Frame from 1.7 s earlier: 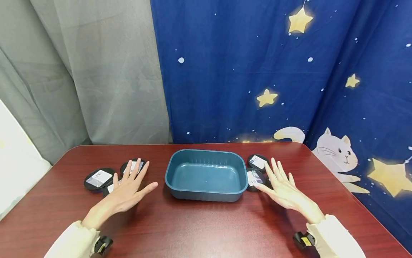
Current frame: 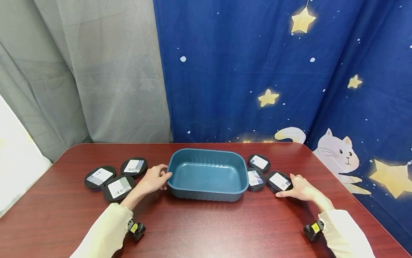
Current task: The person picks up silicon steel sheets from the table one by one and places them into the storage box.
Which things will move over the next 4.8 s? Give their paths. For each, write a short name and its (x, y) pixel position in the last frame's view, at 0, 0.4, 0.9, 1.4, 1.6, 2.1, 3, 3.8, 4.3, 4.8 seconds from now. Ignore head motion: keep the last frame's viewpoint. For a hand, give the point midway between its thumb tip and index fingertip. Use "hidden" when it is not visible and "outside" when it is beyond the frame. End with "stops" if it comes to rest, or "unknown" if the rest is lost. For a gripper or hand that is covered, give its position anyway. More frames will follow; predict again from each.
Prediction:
black round disc with white label: (280, 182) (279, 182) (279, 183) (279, 179) (277, 176) (263, 170) (232, 169) (224, 173) (223, 178) (224, 178)
right hand: (281, 186) (277, 184) (277, 187) (277, 181) (275, 177) (260, 171) (229, 169) (221, 175) (220, 184) (220, 183)

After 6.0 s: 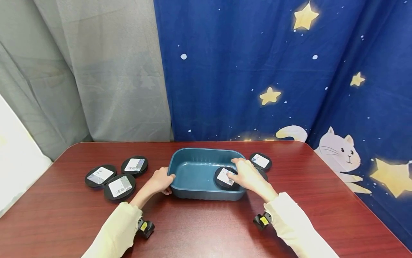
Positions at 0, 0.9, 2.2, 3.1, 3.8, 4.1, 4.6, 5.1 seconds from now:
black round disc with white label: (261, 174) (261, 174) (256, 177) (257, 181) (258, 182) (261, 179) (264, 171) (262, 164)
right hand: (226, 168) (258, 176) (252, 182) (255, 185) (257, 186) (258, 183) (263, 174) (262, 165)

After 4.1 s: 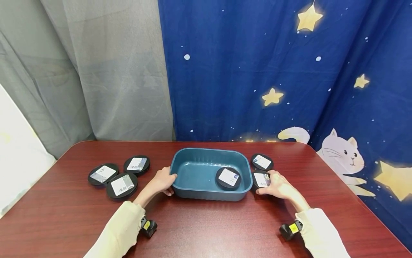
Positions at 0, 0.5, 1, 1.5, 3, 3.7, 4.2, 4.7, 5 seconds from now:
black round disc with white label: (262, 181) (265, 173) (264, 166) (256, 164) (226, 169) (227, 173) stops
right hand: (259, 184) (264, 175) (263, 167) (254, 164) (224, 169) (223, 178) stops

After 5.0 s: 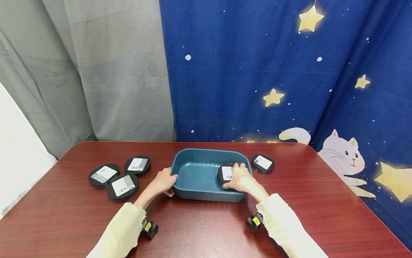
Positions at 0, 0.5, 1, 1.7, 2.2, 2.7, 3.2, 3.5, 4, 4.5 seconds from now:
right hand: (226, 179) (228, 176) (232, 164) (254, 155) (262, 159) (264, 159) (261, 160) (259, 162) (259, 164) (260, 167)

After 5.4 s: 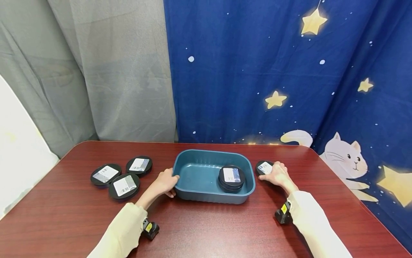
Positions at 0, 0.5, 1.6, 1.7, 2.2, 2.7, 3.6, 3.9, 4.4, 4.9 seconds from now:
black round disc with white label: (266, 168) (269, 169) (269, 165) (269, 165) (265, 163) (257, 162) (238, 166) (234, 168) (231, 172) (231, 172)
right hand: (264, 173) (267, 173) (269, 167) (268, 166) (264, 164) (255, 163) (236, 166) (232, 169) (228, 172) (228, 172)

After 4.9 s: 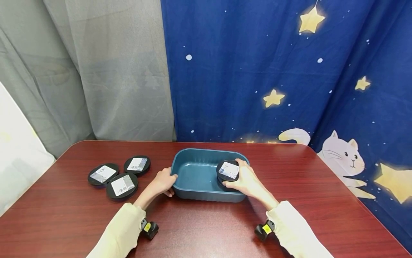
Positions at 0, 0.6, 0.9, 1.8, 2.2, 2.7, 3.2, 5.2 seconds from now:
left hand: (173, 176) (173, 176) (173, 176) (173, 176) (172, 176) (173, 176) (159, 165) unknown
right hand: (227, 171) (228, 171) (228, 172) (243, 167) (245, 177) stops

